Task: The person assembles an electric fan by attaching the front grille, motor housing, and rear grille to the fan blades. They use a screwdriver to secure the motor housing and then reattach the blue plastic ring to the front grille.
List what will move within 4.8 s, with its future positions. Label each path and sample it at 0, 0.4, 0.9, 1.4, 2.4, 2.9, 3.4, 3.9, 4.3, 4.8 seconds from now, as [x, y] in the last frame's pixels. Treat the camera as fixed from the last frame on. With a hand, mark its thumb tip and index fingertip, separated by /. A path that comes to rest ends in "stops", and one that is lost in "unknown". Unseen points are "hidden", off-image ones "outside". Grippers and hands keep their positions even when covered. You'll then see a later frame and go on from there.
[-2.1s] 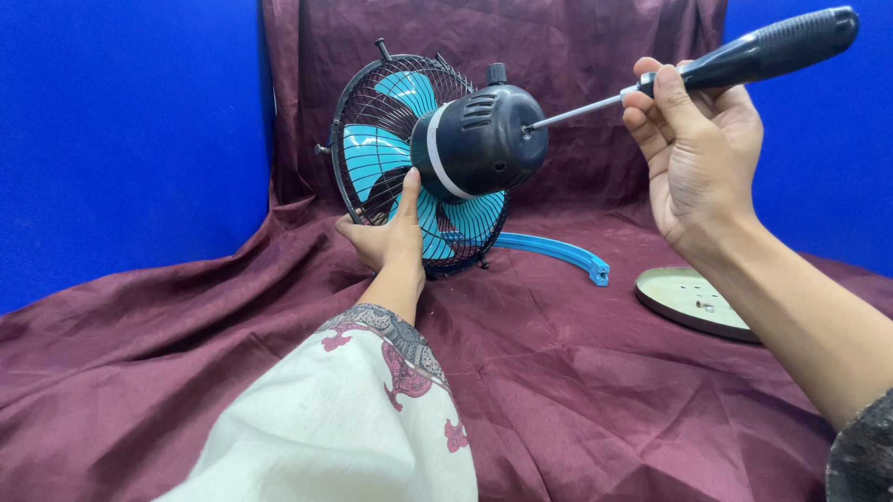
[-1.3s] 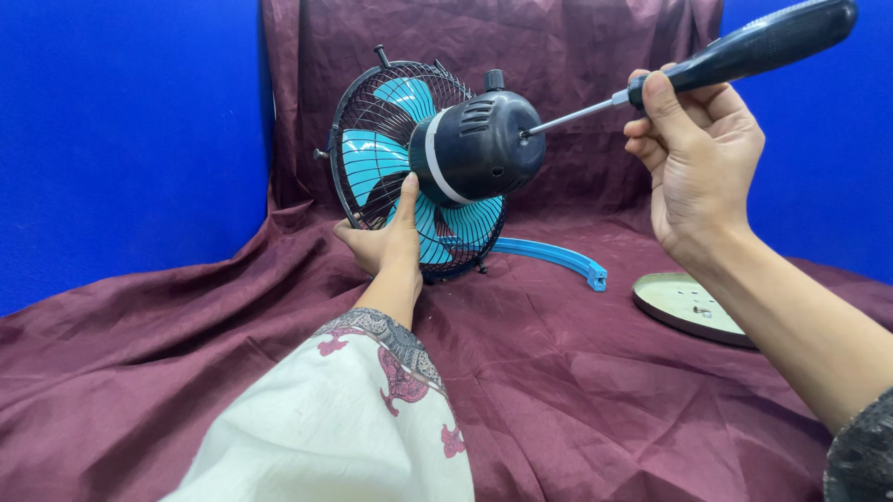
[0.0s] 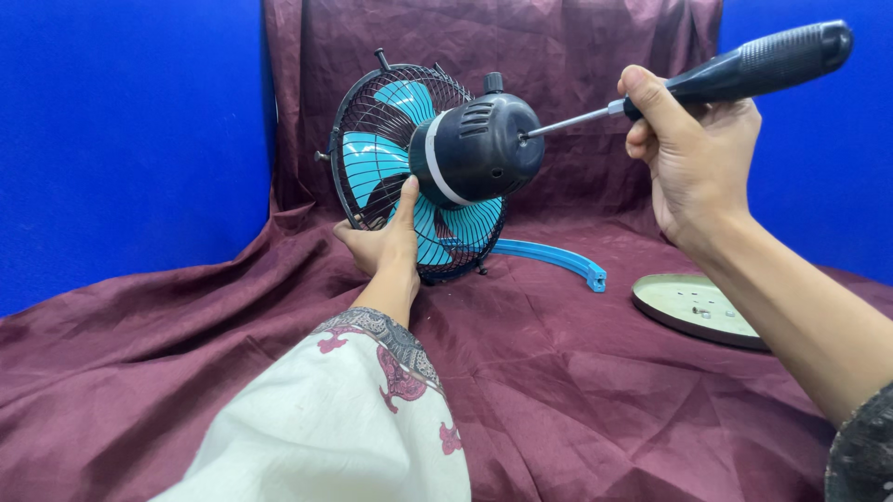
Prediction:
black-handled screwdriver: [695, 85] [693, 59] [689, 68] [688, 71] [691, 77] [684, 84] [692, 64] [691, 79] [691, 78] [689, 86]
right hand: [632, 73]/[655, 78] [657, 53]/[669, 50] [662, 68]/[680, 54] [655, 67]/[663, 58] [655, 78]/[673, 63] [669, 83]/[678, 79] [673, 76]/[684, 66] [662, 78]/[671, 70] [665, 79]/[665, 72] [673, 90]/[671, 80]

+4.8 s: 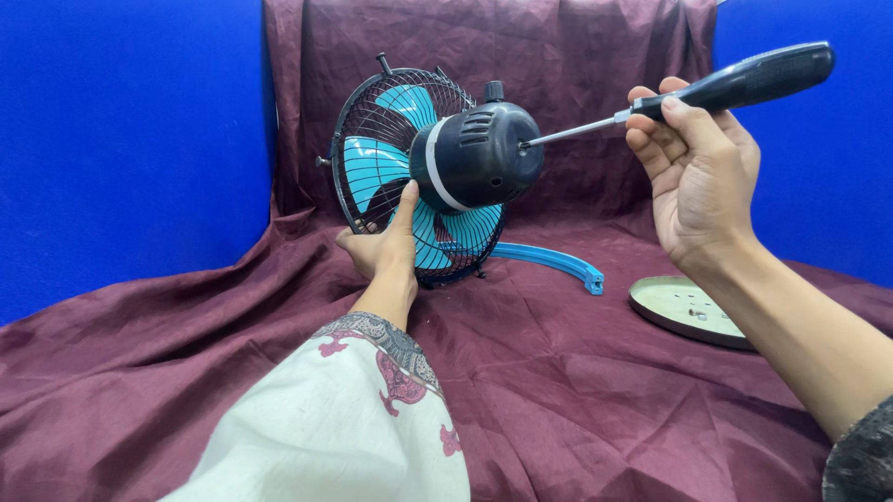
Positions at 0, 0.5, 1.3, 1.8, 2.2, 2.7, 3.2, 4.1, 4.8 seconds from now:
black-handled screwdriver: [692, 96] [686, 110] [690, 106] [691, 60] [686, 100] [688, 104] [689, 111] [687, 112] [702, 95]
left hand: [416, 188]/[354, 226] [418, 189]/[359, 218] [422, 192]/[358, 218] [421, 193]/[361, 200] [420, 192]/[358, 201] [420, 193]/[361, 201] [421, 194]/[362, 202] [421, 195]/[357, 204] [427, 193]/[357, 193]
right hand: [676, 100]/[674, 90] [663, 107]/[677, 89] [665, 107]/[667, 91] [660, 62]/[679, 45] [667, 96]/[670, 91] [667, 96]/[666, 100] [665, 99]/[672, 102] [654, 103]/[654, 107] [665, 95]/[683, 89]

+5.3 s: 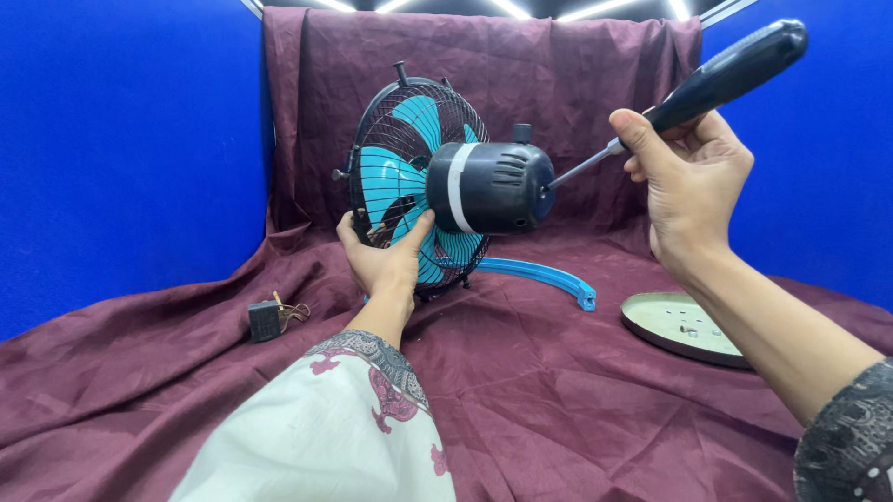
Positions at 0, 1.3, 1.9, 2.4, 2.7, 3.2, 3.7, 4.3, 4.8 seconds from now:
black-handled screwdriver: [684, 105] [588, 196] [661, 178] [659, 170] [656, 171] [642, 180] [616, 211] [646, 159] [645, 144]
left hand: [431, 214]/[357, 208] [431, 216]/[378, 207] [423, 213]/[371, 213] [421, 212]/[370, 214] [421, 212]/[370, 214] [419, 212]/[367, 215] [419, 211]/[360, 216] stops
right hand: [619, 115]/[649, 114] [538, 165]/[540, 191] [681, 137]/[659, 170] [668, 139]/[656, 166] [663, 140]/[650, 167] [656, 152]/[632, 178] [638, 185]/[607, 201] [640, 140]/[636, 162] [646, 139]/[648, 131]

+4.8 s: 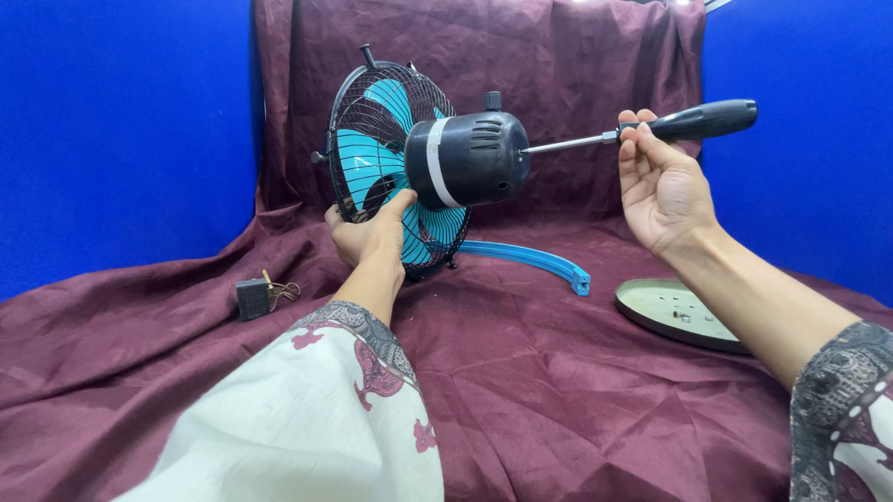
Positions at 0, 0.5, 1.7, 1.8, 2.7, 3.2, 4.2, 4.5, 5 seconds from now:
black-handled screwdriver: [645, 131] [649, 127] [639, 145] [640, 141] [653, 148] [641, 135] [657, 138] [654, 134] [637, 143]
right hand: [646, 125]/[648, 117] [655, 116]/[648, 118] [652, 135]/[653, 136] [657, 131]/[651, 135] [660, 128]/[663, 135] [639, 129]/[641, 128] [645, 134]/[675, 125] [652, 127]/[656, 119] [648, 136]/[660, 125]

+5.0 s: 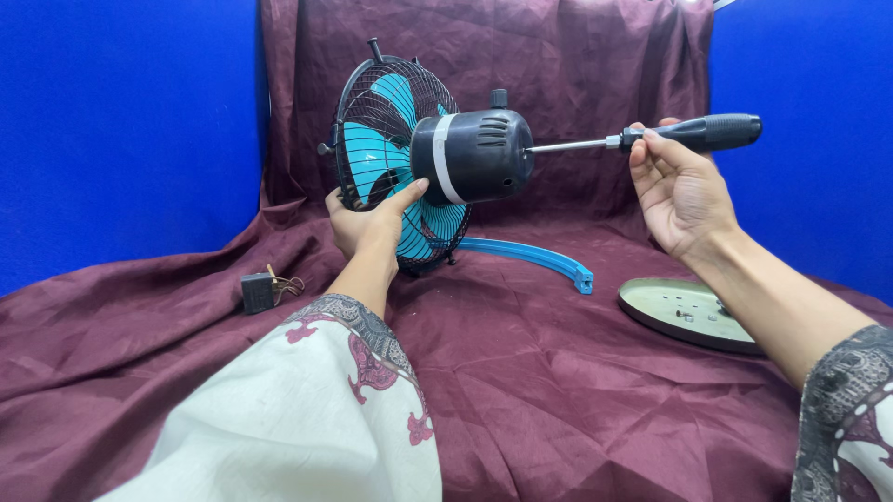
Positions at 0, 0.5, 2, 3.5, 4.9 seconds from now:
right hand: [658, 131]/[671, 120] [648, 125]/[664, 131] [649, 124]/[655, 128] [657, 139]/[664, 146] [662, 130]/[699, 130]

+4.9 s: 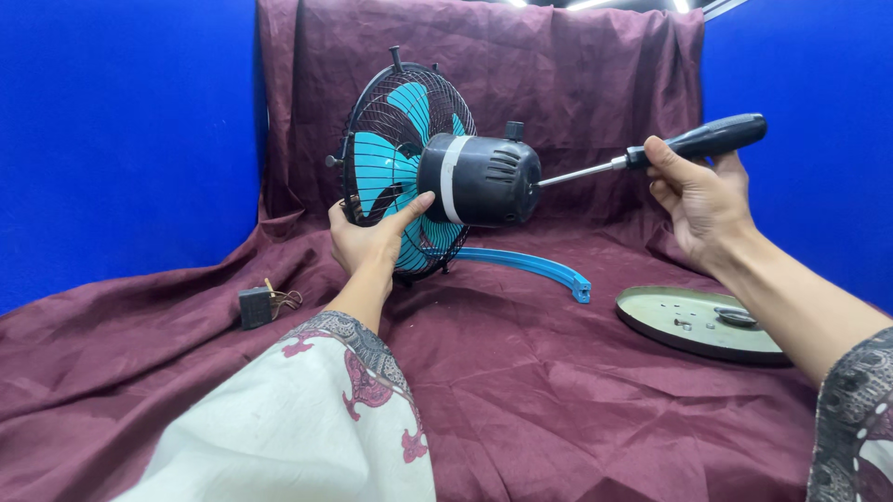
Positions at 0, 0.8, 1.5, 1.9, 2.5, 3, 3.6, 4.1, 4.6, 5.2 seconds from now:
black fan with turquoise blades: [433, 172] [416, 169] [450, 167] [446, 169] [440, 168] [420, 173] stops
black-handled screwdriver: [656, 152] [625, 175] [639, 126] [619, 120] [605, 136] [645, 142] [690, 154] [648, 137] [646, 135] [647, 128]
left hand: [427, 200]/[357, 200] [412, 192]/[345, 203] [431, 180]/[382, 192] [428, 183]/[382, 193] [422, 182]/[378, 196] [408, 189]/[353, 206] stops
right hand: [653, 143]/[689, 142] [650, 190]/[666, 173] [583, 157]/[594, 171] [551, 157]/[560, 162] [559, 156]/[557, 173] [667, 156]/[683, 148] [754, 125]/[729, 145] [711, 107]/[684, 133] [705, 102]/[695, 119] [688, 94]/[710, 103]

